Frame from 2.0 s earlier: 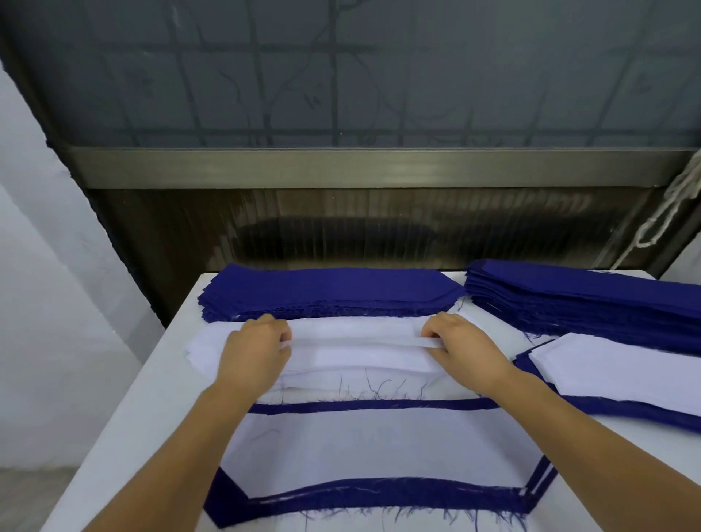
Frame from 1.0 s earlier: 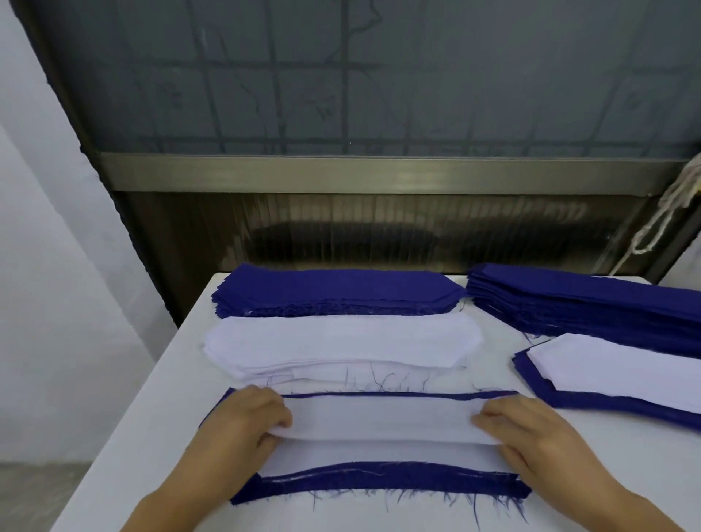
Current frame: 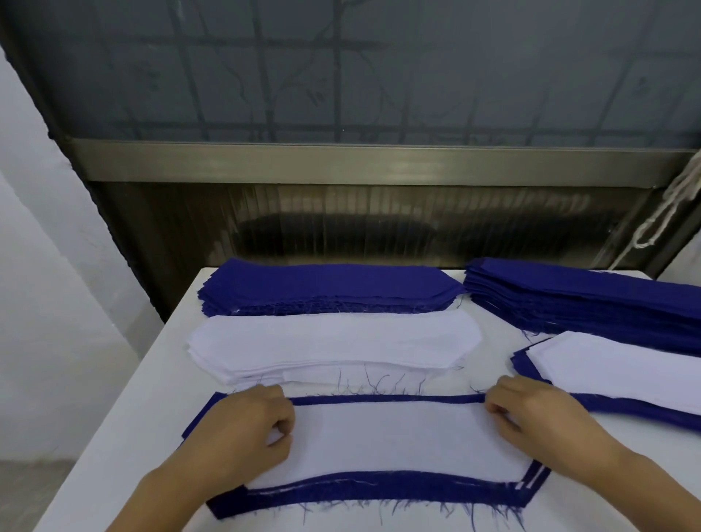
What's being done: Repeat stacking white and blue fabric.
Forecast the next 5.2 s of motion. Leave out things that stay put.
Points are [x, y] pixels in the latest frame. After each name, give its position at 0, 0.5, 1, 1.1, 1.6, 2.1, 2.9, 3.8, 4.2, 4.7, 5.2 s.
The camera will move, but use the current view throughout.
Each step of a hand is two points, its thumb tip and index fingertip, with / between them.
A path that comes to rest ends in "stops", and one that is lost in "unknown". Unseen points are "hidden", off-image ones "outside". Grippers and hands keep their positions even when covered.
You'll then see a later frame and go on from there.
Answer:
blue fabric piece: [332, 282] [332, 282] [355, 269] [357, 267] [357, 271] [338, 277] [369, 360] [372, 439] [380, 440] stops
blue fabric piece: hidden hidden hidden hidden hidden hidden [340, 282] [340, 282] [340, 282] [340, 282] [360, 267]
left hand: [290, 434]/[284, 440] [344, 289]/[348, 282] [360, 293]/[353, 283] [360, 288]/[353, 283] [345, 282]/[339, 280] [263, 281]/[265, 277] [259, 369]/[266, 361] [274, 463]/[262, 464] [308, 366]/[313, 362] [349, 293]/[349, 286] [355, 292]/[350, 286]
right hand: [508, 429]/[505, 427] [412, 286]/[410, 279] [404, 281]/[409, 290] [405, 275]/[412, 288] [403, 284]/[404, 286] [419, 288]/[413, 289] [498, 379]/[488, 377] [480, 457]/[486, 456] [464, 354]/[467, 362] [406, 293]/[407, 291] [415, 289]/[407, 277]

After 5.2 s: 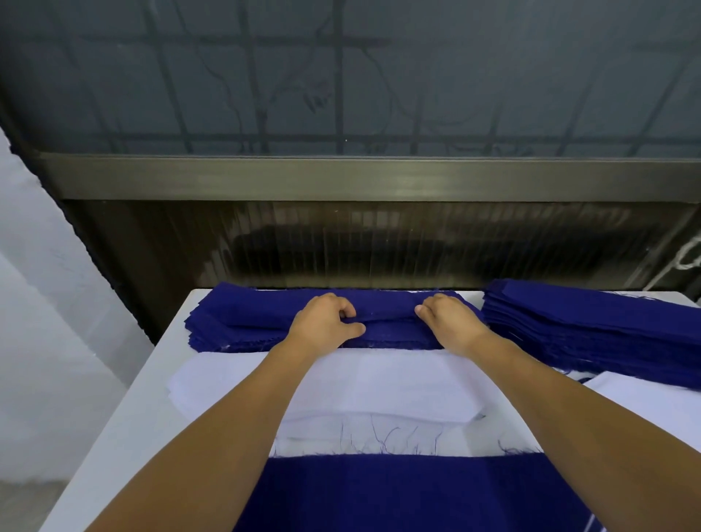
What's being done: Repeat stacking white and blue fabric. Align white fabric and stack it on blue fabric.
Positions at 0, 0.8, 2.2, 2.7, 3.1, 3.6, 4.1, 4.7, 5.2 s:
blue fabric piece: [366, 307] [344, 311] outside outside stops
white fabric piece: [345, 382] [345, 382] [345, 382] [345, 382] [345, 382] [392, 381] [365, 378] [348, 378] [387, 514]
left hand: [360, 323]/[354, 314] [261, 312]/[267, 308] outside [275, 517]/[263, 527] [366, 382]/[371, 372] [385, 382]/[376, 374] [308, 365]/[315, 364] [256, 371]/[260, 370] [276, 483]/[282, 490]
right hand: [427, 317]/[418, 302] [426, 319]/[420, 319] outside [522, 516]/outside [430, 395]/[434, 388] [429, 364]/[435, 379] [423, 386]/[430, 379] [443, 371]/[436, 366] [512, 488]/[525, 506]

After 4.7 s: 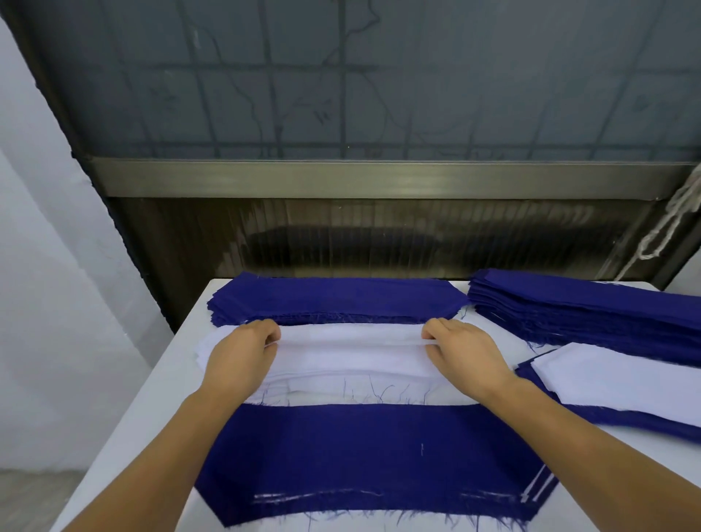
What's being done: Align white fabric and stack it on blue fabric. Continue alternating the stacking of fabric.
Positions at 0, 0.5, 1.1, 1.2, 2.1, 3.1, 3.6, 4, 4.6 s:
white fabric piece: [350, 343] [382, 436] [379, 446] [378, 447] [381, 451] [381, 451] [381, 451] [381, 451] hidden
white fabric piece: hidden [343, 350] [343, 350] [343, 350] [379, 349] [357, 346] [379, 447] [378, 366] [377, 444]
left hand: [271, 340]/[276, 339] [292, 417]/[297, 421] [269, 464]/[284, 465] [271, 462]/[286, 466] [375, 355]/[372, 351] [291, 346]/[295, 342] [281, 434]/[290, 435] [270, 371]/[283, 363] [271, 475]/[285, 469]
right hand: [431, 338]/[426, 335] [484, 421]/[493, 432] [500, 482]/[485, 464] [496, 483]/[483, 469] [413, 353]/[418, 353] [429, 348]/[425, 350] [484, 449]/[509, 466] [499, 374]/[487, 376] [488, 472]/[487, 464]

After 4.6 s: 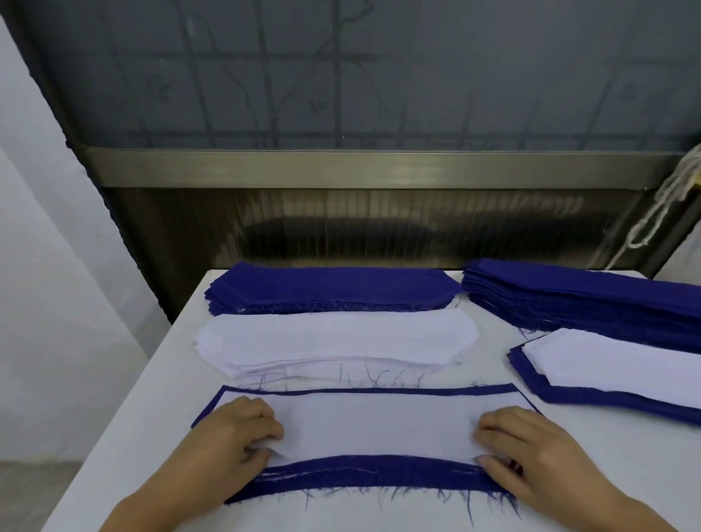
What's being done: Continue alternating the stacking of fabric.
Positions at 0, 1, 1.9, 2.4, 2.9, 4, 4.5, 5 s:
blue fabric piece: [335, 285] [335, 285] [367, 276] [343, 276] [370, 385] [373, 427] [383, 437] [383, 437]
left hand: [269, 455]/[283, 449] [345, 293]/[349, 284] [356, 285]/[355, 288] [275, 285]/[279, 283] [270, 381]/[280, 386] [260, 453]/[278, 464] [274, 430]/[268, 437] [353, 291]/[358, 282]
right hand: [479, 449]/[478, 443] [409, 292]/[409, 288] [390, 291]/[406, 293] [409, 286]/[405, 285] [471, 380]/[476, 393] [488, 445]/[474, 441] [506, 441]/[519, 432] [414, 289]/[414, 284]

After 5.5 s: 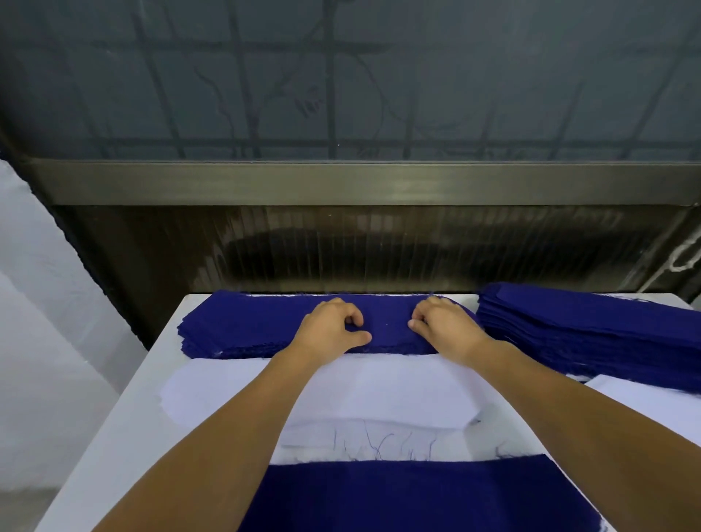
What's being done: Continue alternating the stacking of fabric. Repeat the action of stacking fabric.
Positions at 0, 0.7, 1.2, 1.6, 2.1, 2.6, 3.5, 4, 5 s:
blue fabric piece: [370, 318] [373, 315] [360, 310] [347, 315] outside outside outside stops
white fabric piece: [342, 388] [342, 388] [342, 388] [342, 388] [342, 388] [342, 388] [342, 388] [342, 388] [376, 381]
left hand: [367, 333]/[362, 321] [362, 319]/[361, 319] [311, 317]/[321, 310] [273, 319]/[281, 315] [258, 491]/[269, 496] outside/[251, 524] [331, 520]/[314, 523] [329, 414]/[333, 408] [350, 373]/[351, 378]
right hand: [411, 319]/[412, 319] [418, 317]/[413, 307] [411, 313]/[413, 307] [429, 323]/[421, 324] [518, 511]/[523, 529] outside/[507, 521] [457, 515]/[465, 523] [450, 409]/[451, 402] [407, 393]/[421, 382]

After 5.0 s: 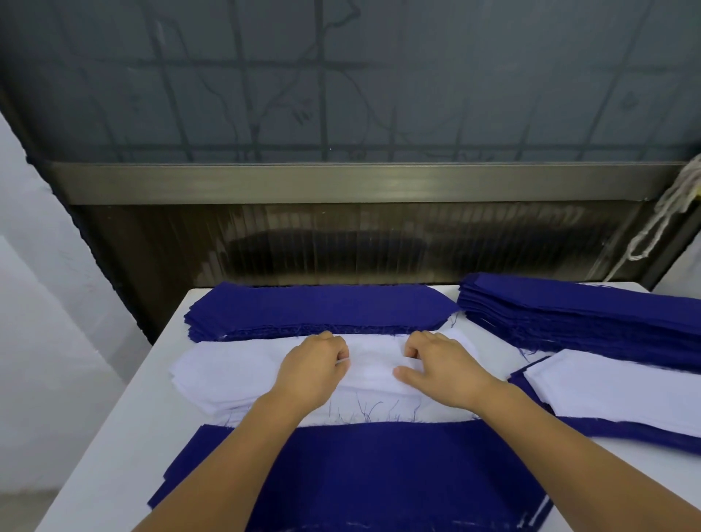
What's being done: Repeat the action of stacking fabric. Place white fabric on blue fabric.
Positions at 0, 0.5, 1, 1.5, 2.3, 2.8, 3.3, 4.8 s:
white fabric piece: [367, 356] [335, 364] [369, 443] [366, 468] [371, 470] stops
white fabric piece: hidden hidden [326, 367] [326, 367] [326, 367] [326, 367] [374, 358] [373, 401]
left hand: [343, 351]/[345, 355] [244, 363]/[247, 371] [254, 424]/[260, 425] [237, 510]/[255, 511] [308, 487]/[296, 468] [355, 366]/[352, 359] [368, 364]/[357, 358] [265, 392]/[266, 399]
right hand: [394, 366]/[406, 357] [421, 364]/[421, 372] [482, 424]/[488, 441] [493, 479]/[479, 477] [456, 495]/[453, 475] [402, 365]/[406, 357] [403, 344]/[406, 354] [488, 383]/[483, 393]

